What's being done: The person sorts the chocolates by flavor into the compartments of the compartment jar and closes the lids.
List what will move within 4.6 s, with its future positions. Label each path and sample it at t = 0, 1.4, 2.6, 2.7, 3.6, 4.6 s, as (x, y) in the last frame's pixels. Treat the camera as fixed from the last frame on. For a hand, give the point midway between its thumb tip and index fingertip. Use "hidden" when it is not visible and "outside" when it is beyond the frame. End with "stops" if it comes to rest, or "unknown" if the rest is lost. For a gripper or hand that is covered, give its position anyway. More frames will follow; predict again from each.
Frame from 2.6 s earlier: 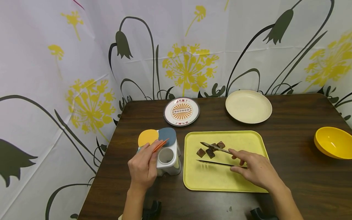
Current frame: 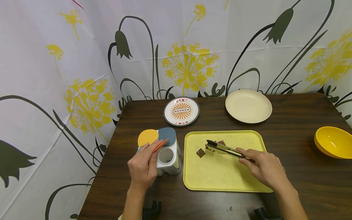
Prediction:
metal tongs: (234, 152) (202, 150) (188, 155) (189, 155) (207, 151) (262, 153)
dark square chocolate: (212, 144) hidden (166, 155) (167, 155) hidden hidden
right hand: (229, 154) (201, 152) (186, 156) (186, 156) (205, 153) (255, 155)

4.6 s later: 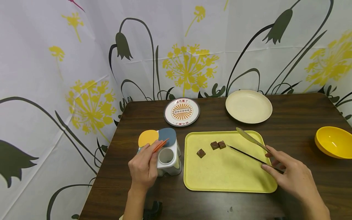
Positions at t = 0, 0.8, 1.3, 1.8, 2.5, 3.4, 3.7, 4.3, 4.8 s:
metal tongs: (261, 153) (299, 160) (301, 163) (301, 163) (301, 164) (302, 171) stops
right hand: (255, 156) (293, 163) (295, 163) (294, 164) (295, 165) (292, 153) (260, 150) (195, 150) (170, 153)

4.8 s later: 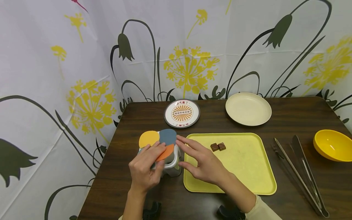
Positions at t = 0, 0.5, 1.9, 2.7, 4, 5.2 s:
left hand: (158, 152) (161, 155) (157, 153) (157, 154) (157, 153) (161, 159)
right hand: (171, 153) (165, 159) (162, 162) (162, 160) (166, 151) (164, 147)

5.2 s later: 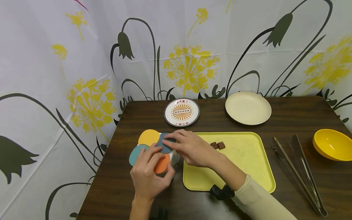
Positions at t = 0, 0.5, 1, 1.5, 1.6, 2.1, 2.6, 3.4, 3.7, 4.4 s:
right hand: (163, 146) (165, 151) (165, 162) (165, 164) (165, 164) (165, 164) (165, 161) (165, 161) (165, 161) (165, 156)

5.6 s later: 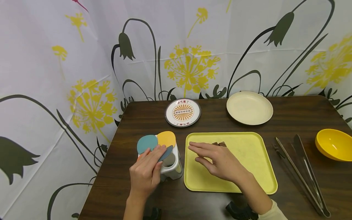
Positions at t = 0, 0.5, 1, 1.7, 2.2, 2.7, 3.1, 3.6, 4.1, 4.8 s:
metal tongs: (305, 172) (305, 172) (305, 172) (305, 172) (307, 163) (305, 162) (301, 151) (274, 150) (247, 150) (243, 149)
right hand: (185, 153) (218, 150) (260, 147) (291, 154) (291, 159) (291, 160) (290, 151) (263, 149) (237, 152) (232, 150)

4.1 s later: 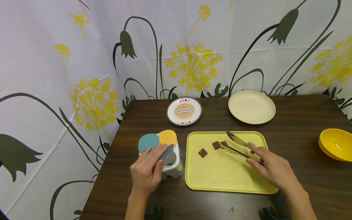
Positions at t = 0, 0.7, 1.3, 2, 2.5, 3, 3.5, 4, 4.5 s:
metal tongs: (246, 151) (243, 150) (242, 149) (239, 148) (213, 149) (193, 156) (191, 156) (193, 158) (198, 156)
brown square chocolate: (224, 144) (224, 144) (224, 144) (218, 141) (191, 147) (172, 155) (169, 157) (169, 160) hidden
right hand: (239, 152) (234, 149) (235, 150) (233, 147) (210, 151) (192, 158) (189, 159) (190, 160) (196, 158)

